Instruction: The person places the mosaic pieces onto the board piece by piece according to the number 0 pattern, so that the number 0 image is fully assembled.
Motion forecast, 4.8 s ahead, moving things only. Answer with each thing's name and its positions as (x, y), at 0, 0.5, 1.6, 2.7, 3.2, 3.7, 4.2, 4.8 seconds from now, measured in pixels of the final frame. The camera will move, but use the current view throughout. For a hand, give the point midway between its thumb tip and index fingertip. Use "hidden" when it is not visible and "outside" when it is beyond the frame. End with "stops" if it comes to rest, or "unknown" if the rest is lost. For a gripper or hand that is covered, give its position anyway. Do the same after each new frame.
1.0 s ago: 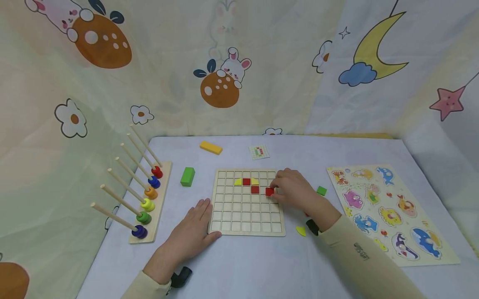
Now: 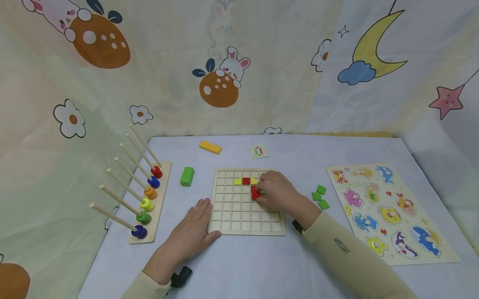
right hand: (259, 198) (259, 199) (264, 196) (300, 191) (310, 202) (312, 212) stops

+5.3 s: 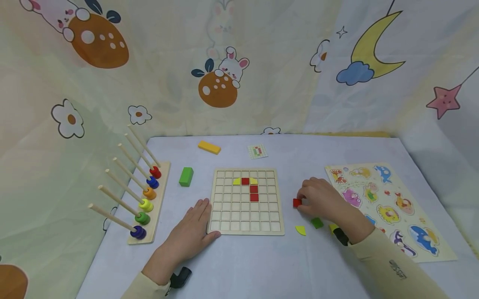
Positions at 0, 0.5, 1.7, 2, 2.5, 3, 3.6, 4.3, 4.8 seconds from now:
red square tile: (297, 203) (288, 200) (258, 203) (255, 204) stops
right hand: (301, 207) (292, 204) (263, 206) (259, 208) (258, 208) (258, 210) (270, 200) (299, 194) (322, 202)

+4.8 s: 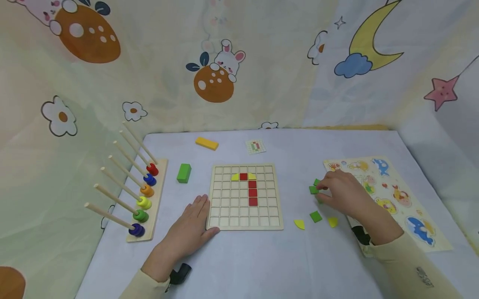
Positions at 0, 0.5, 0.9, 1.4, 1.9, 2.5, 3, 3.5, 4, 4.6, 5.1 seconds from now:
yellow quarter-circle tile: (332, 222) (332, 222) (332, 221) (333, 221) (333, 221) (329, 216) (316, 209) (300, 203) (284, 201) (262, 204) (255, 208)
right hand: (320, 197) (330, 212) (333, 221) (334, 226) (332, 227) (331, 220) (317, 213) (301, 207) (285, 204) (263, 208) (256, 212)

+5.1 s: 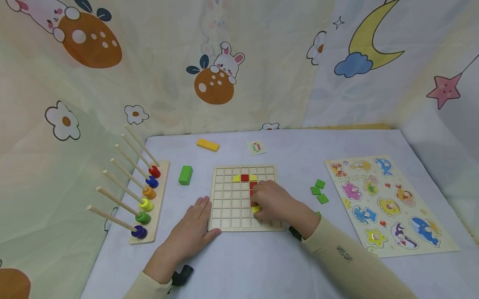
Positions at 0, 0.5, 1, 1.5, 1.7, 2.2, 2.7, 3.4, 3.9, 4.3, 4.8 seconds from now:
right hand: (257, 213) (257, 213) (256, 214) (256, 214) (257, 215) (266, 201) (285, 192) (310, 201) (321, 215) (321, 221) (320, 221)

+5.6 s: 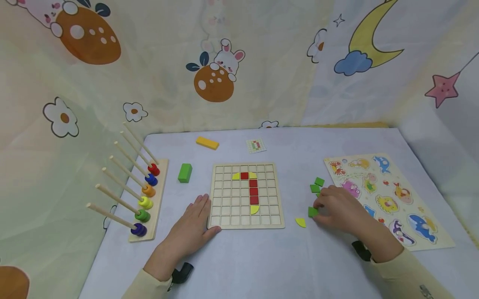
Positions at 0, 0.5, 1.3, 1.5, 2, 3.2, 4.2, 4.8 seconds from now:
green square tile: (313, 212) (291, 205) (271, 201) (267, 202) (255, 204) (246, 209) stops
right hand: (317, 216) (296, 208) (274, 205) (270, 205) (258, 206) (251, 214) (253, 205) (286, 193)

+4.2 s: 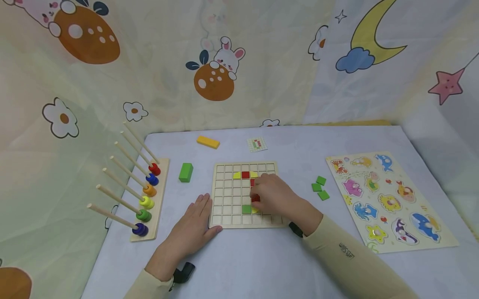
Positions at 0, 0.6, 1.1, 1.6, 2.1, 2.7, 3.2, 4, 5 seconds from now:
yellow quarter-circle tile: (303, 222) (303, 222) (303, 222) (303, 222) (302, 221) (301, 217) (289, 212) (273, 207) (249, 206)
right hand: (254, 205) (287, 192) (302, 200) (307, 218) (308, 226) (306, 222) (294, 216) (277, 211) (254, 210)

